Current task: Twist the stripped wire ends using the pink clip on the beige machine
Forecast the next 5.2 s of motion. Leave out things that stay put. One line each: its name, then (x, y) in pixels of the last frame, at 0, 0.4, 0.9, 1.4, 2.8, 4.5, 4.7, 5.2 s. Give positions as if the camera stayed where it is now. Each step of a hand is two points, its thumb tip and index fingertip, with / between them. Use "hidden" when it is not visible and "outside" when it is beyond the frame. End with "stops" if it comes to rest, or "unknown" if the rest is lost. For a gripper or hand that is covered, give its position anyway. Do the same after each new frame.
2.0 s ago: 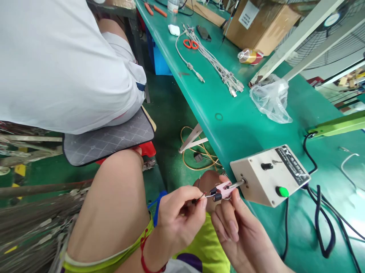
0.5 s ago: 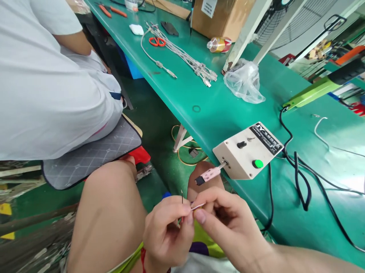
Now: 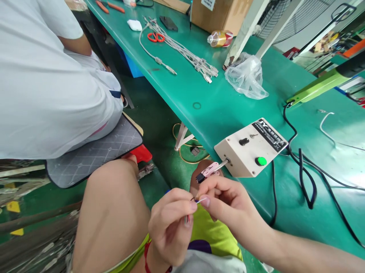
cable with stripped coloured wire ends: (194, 201) (194, 205) (190, 198) (193, 203) (181, 189) (177, 194) (178, 196) (180, 192)
right hand: (191, 199)/(198, 202) (190, 205)/(199, 207) (195, 206)/(196, 202) (196, 204)/(198, 208) (217, 167)/(201, 167) (276, 192)/(258, 231) (193, 197)/(204, 236) (212, 173)/(198, 165)

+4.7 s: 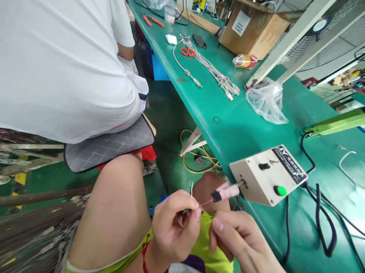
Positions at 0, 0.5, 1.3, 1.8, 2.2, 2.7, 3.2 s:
cable with stripped coloured wire ends: (193, 209) (194, 204) (198, 202) (198, 202) (191, 203) (196, 210) (195, 204)
left hand: (195, 208)/(199, 209) (196, 204)/(200, 207) (202, 200)/(206, 204) (200, 200)/(204, 205) (194, 204)/(198, 208) (197, 216)/(201, 220) (197, 204)/(201, 206)
right hand: (212, 214)/(214, 259) (231, 192)/(213, 179) (231, 182)/(210, 180) unknown

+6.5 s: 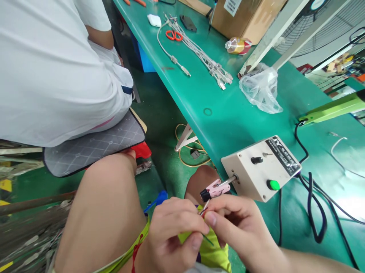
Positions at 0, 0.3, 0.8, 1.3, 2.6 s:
cable with stripped coloured wire ends: (202, 215) (200, 218) (199, 217) (199, 218) (188, 203)
left hand: (206, 235)/(207, 235) (199, 225)/(203, 227) (202, 220)/(207, 221) (197, 216)/(203, 220) (191, 202)/(194, 204)
right hand: (199, 213)/(201, 224) (203, 228)/(203, 224) (198, 227)/(196, 221) (201, 228)/(210, 218) (224, 179)/(209, 184)

